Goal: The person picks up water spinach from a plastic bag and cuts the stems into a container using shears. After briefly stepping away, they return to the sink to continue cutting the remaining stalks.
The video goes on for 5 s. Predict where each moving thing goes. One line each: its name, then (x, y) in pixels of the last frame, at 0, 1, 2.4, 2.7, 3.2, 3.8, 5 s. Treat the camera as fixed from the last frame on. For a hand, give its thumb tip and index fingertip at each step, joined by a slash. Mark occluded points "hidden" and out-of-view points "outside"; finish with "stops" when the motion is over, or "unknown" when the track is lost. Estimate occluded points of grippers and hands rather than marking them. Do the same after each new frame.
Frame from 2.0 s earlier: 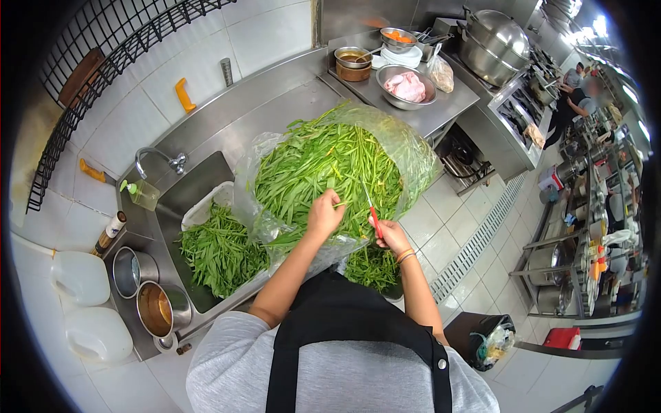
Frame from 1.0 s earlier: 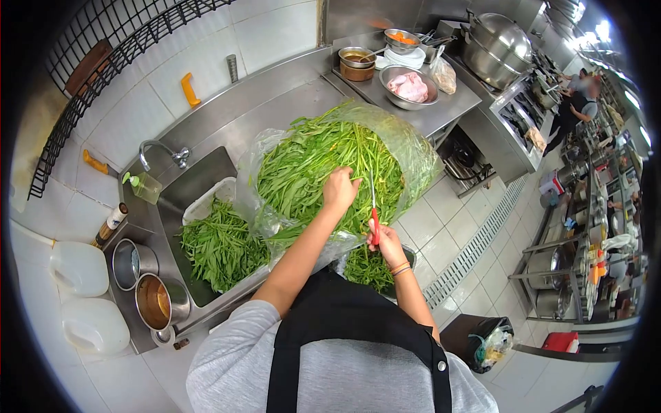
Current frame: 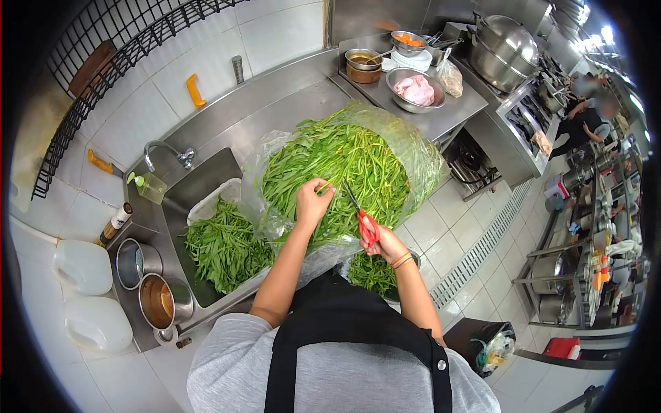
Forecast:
red-handled shears: (360, 213) (385, 215) (385, 221) (363, 211) (361, 211) (364, 209) (357, 207)
bunch of water spinach stalks: (316, 192) (330, 195) (320, 204) (323, 194) (321, 197) (306, 195) (316, 196)
left hand: (332, 189)/(327, 187) (348, 191)/(340, 184) (332, 193)/(324, 193) (338, 189)/(331, 184) (338, 194)/(330, 191) (325, 187)/(312, 180) (337, 193)/(326, 192)
right hand: (368, 216)/(367, 239) (387, 220)/(391, 239) (384, 231)/(392, 244) (363, 215)/(374, 234) (361, 218)/(373, 235) (362, 219)/(381, 235) (358, 212)/(365, 229)

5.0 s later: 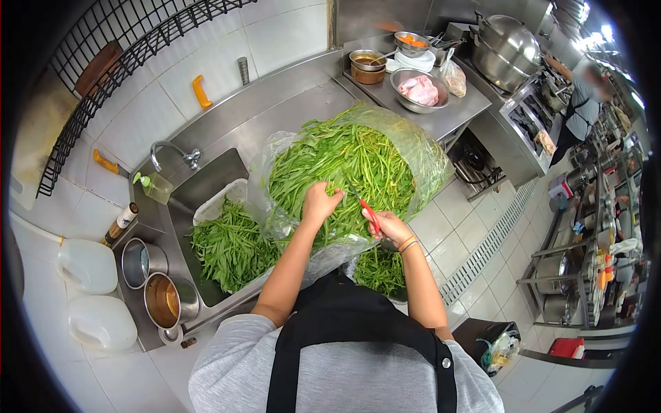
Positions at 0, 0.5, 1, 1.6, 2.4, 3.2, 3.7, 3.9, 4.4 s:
red-handled shears: (364, 205) (376, 214) (395, 242) (382, 239) (374, 232) (364, 225) (373, 218) stops
bunch of water spinach stalks: (322, 195) (234, 225) hidden hidden hidden hidden hidden hidden hidden
small bunch of water spinach stalks: hidden hidden (337, 210) (335, 201) (334, 208) (321, 219) (256, 235) hidden hidden
left hand: (343, 192)/(332, 191) (231, 200)/(226, 200) (356, 206)/(351, 203) (346, 197)/(348, 198) (353, 209)/(346, 206) (340, 224)/(334, 220) (261, 221)/(254, 218) (249, 206)/(242, 192) (332, 173)/(328, 169)
right hand: (364, 211)/(372, 227) (380, 220)/(383, 239) (396, 249)/(398, 263) (381, 247)/(383, 261) (373, 243)/(380, 255) (367, 233)/(375, 245) (374, 227)/(381, 242) (371, 217)/(381, 234) (369, 224)/(376, 242)

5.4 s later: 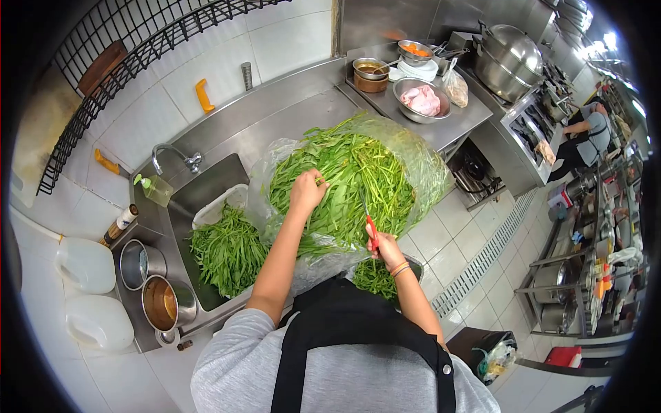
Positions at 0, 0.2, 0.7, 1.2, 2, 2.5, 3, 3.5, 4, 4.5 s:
red-handled shears: (370, 221) (360, 216) (351, 221) (349, 214) (362, 209) (354, 215) (346, 209) (353, 213) (339, 213) (365, 211)
handful of leafy water spinach: (311, 186) (310, 189) (301, 196) (307, 203) (316, 179) (300, 213) (301, 212) (297, 178) (218, 237) hidden
left hand: (326, 184)/(319, 180) (327, 191)/(318, 184) (320, 199)/(310, 195) (327, 208)/(318, 203) (334, 177)/(326, 167) (317, 200)/(311, 199) (317, 201)/(304, 185) (312, 169)/(302, 160) (224, 232)/(210, 224) (323, 178)/(319, 175)
right hand: (367, 226)/(371, 244) (361, 224)/(362, 239) (347, 227)/(354, 244) (347, 219)/(351, 239) (360, 210)/(358, 231) (350, 218)/(354, 239) (343, 215)/(351, 232) (351, 220)/(357, 237) (335, 218)/(347, 237) (362, 213)/(364, 233)

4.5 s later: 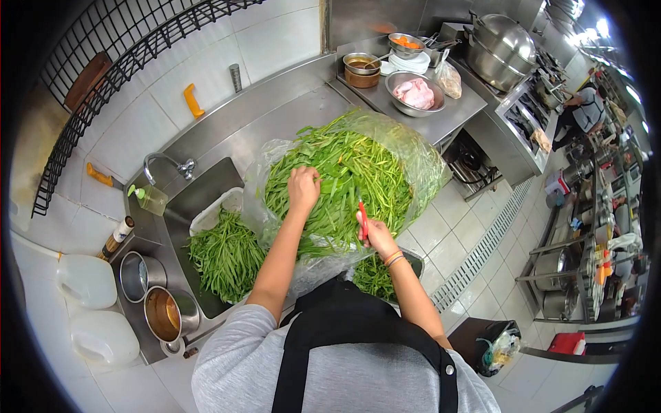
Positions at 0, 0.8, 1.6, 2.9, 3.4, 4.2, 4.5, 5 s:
red-handled shears: (362, 211) (340, 210) (346, 218) (409, 259) (407, 248) (413, 270) (400, 230) (397, 212)
leafy water spinach stalk: hidden (293, 202) (247, 181) hidden hidden hidden hidden hidden
thin water spinach scrap: hidden hidden hidden (413, 263) (425, 230) hidden hidden hidden
water spinach stem piece: hidden hidden hidden hidden hidden (354, 200) (347, 204) (370, 228)
left hand: (318, 178)/(314, 176) (303, 200)/(295, 200) (226, 160)/(224, 156) (368, 199)/(359, 195) (372, 179)/(365, 174) (365, 210)/(360, 205) (356, 204)/(350, 200) (369, 229)/(368, 224)
right hand: (360, 213)/(363, 233) (337, 215)/(346, 234) (345, 221)/(354, 241) (402, 268)/(411, 273) (404, 254)/(415, 253) (405, 279)/(414, 284) (396, 239)/(404, 241) (383, 220)/(395, 220)

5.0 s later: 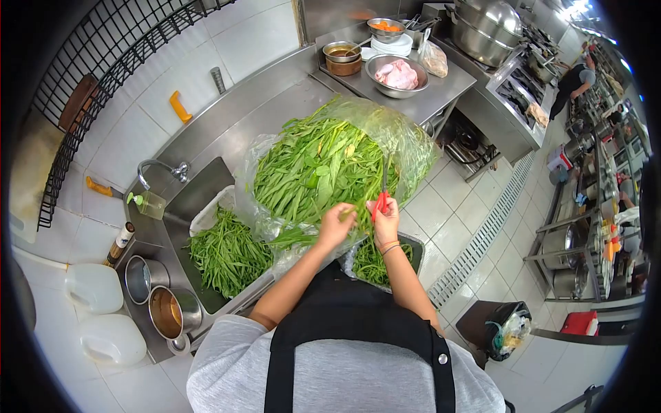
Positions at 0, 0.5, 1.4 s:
red-handled shears: (383, 194) (407, 247) (382, 232)
water spinach stem piece: (356, 212) (409, 230) hidden
left hand: (355, 213)/(354, 208) (354, 194)/(349, 185) (354, 186)/(352, 185)
right hand: (369, 203)/(381, 202) (403, 254)/(412, 250) (378, 239)/(377, 248)

